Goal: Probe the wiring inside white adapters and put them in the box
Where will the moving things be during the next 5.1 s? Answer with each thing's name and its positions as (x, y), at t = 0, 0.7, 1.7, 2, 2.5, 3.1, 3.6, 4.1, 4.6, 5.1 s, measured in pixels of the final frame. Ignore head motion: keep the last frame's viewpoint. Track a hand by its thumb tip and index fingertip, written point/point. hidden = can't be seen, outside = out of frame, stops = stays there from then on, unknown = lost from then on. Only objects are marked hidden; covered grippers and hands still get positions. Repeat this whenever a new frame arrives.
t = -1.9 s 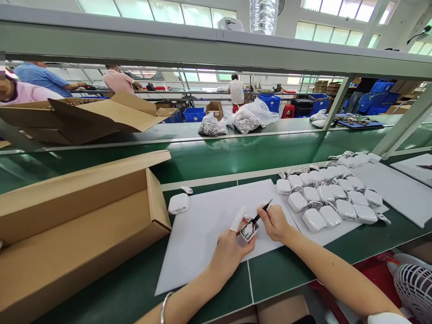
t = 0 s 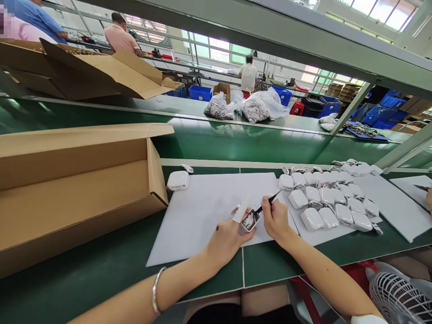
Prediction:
black tweezers: (268, 202) (269, 202) (269, 202) (267, 202) (270, 201) (271, 200) (269, 205) (265, 208) (269, 203) (258, 206)
left hand: (251, 228)/(252, 207) (250, 227)/(251, 205) (249, 228)/(250, 200) (249, 228)/(250, 202) (249, 228)/(251, 203) (251, 226)/(250, 204) (250, 226)/(249, 201) (250, 226)/(248, 198) (250, 226)/(247, 203) (250, 227)/(245, 202)
right hand: (264, 199)/(266, 211) (266, 200)/(268, 211) (265, 197)/(267, 210) (264, 197)/(265, 210) (266, 196)/(268, 210) (269, 194)/(269, 207) (262, 208)/(267, 220) (259, 209)/(261, 222) (266, 201)/(273, 216) (259, 206)/(265, 221)

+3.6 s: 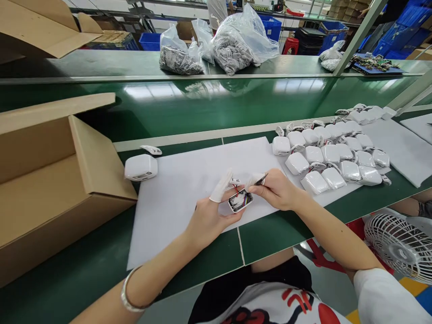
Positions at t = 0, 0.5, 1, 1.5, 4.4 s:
white adapter with exposed wiring: (141, 167) (141, 167) (141, 167) (141, 167) (200, 159)
black tweezers: (259, 182) (254, 186) (258, 180) (246, 185) (260, 178)
left hand: (241, 206)/(235, 178) (241, 206)/(233, 174) (241, 206)/(233, 181) (242, 206)/(231, 179) (211, 160)/(203, 158)
right hand: (248, 189)/(260, 199) (245, 191)/(252, 201) (253, 179)/(265, 194) (244, 185)/(258, 200) (260, 170)/(260, 189)

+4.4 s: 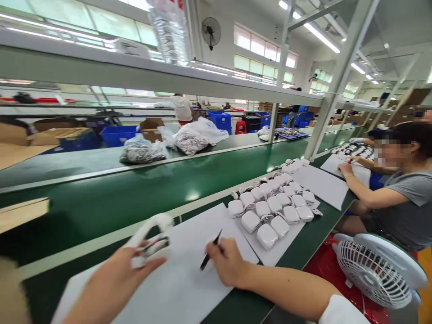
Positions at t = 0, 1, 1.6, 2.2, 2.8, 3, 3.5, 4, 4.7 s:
white adapter with exposed wiring: (151, 249) (179, 264) (178, 266) (188, 257) (185, 262) (184, 262) (185, 262) (187, 258) (188, 259)
black tweezers: (211, 249) (208, 225) (198, 230) (213, 220) (207, 234) (209, 235) (209, 237) (214, 220) (203, 237)
left hand: (163, 247)/(155, 247) (191, 264)/(189, 248) (189, 265)/(189, 253) (193, 266)/(184, 245) (192, 265)/(188, 251) (192, 265)/(191, 250) (194, 264)/(198, 255) (193, 262)/(199, 255) (194, 262)/(198, 260)
right hand: (207, 243)/(214, 261) (203, 219)/(216, 232) (194, 222)/(207, 236) (205, 224)/(213, 235) (190, 251)/(199, 245) (189, 252)/(199, 247) (192, 246)/(202, 249) (212, 214)/(211, 225) (199, 237)/(196, 245)

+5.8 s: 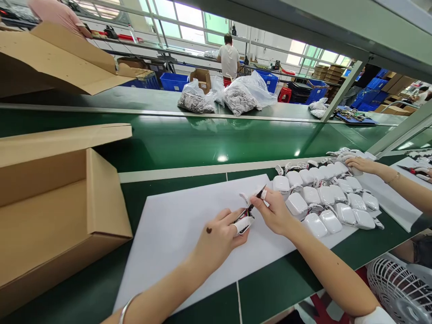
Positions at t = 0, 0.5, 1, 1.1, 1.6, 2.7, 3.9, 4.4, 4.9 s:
black tweezers: (255, 201) (252, 202) (281, 201) (285, 210) (282, 216) (296, 216) (277, 201) (269, 199) (266, 202)
right hand: (252, 197)/(257, 209) (248, 202)/(251, 214) (292, 170)/(290, 187) (304, 170)/(292, 193) (296, 178)/(282, 204) (317, 190)/(278, 220) (281, 186)/(270, 203) (262, 196)/(263, 201) (260, 200)/(258, 207)

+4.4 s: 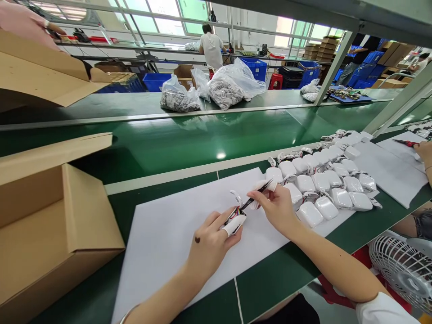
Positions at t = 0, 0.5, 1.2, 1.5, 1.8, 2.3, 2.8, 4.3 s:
black tweezers: (257, 194) (253, 198) (257, 201) (254, 202) (254, 203) (243, 206) (253, 205) (253, 202)
left hand: (237, 222)/(239, 223) (237, 222)/(240, 222) (237, 222)/(239, 222) (237, 222)/(239, 221) (237, 222)/(239, 222) (237, 223)/(239, 223) (238, 226)/(237, 215) (239, 225)/(242, 219)
right hand: (247, 192)/(250, 198) (246, 196)/(246, 204) (251, 200)/(246, 204) (249, 200)/(244, 205) (249, 200)/(245, 207) (240, 201)/(244, 215) (253, 196)/(253, 208) (248, 197)/(249, 209)

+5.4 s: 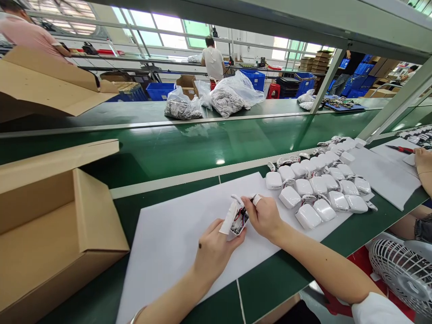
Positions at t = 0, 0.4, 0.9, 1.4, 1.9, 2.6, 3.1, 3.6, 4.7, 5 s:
right hand: (245, 200)/(249, 213) (245, 199)/(249, 211) (231, 201)/(248, 210) (242, 198)/(249, 209) (243, 204)/(247, 215) (249, 200)/(251, 212) (253, 202)/(253, 213) (247, 197)/(253, 214) stops

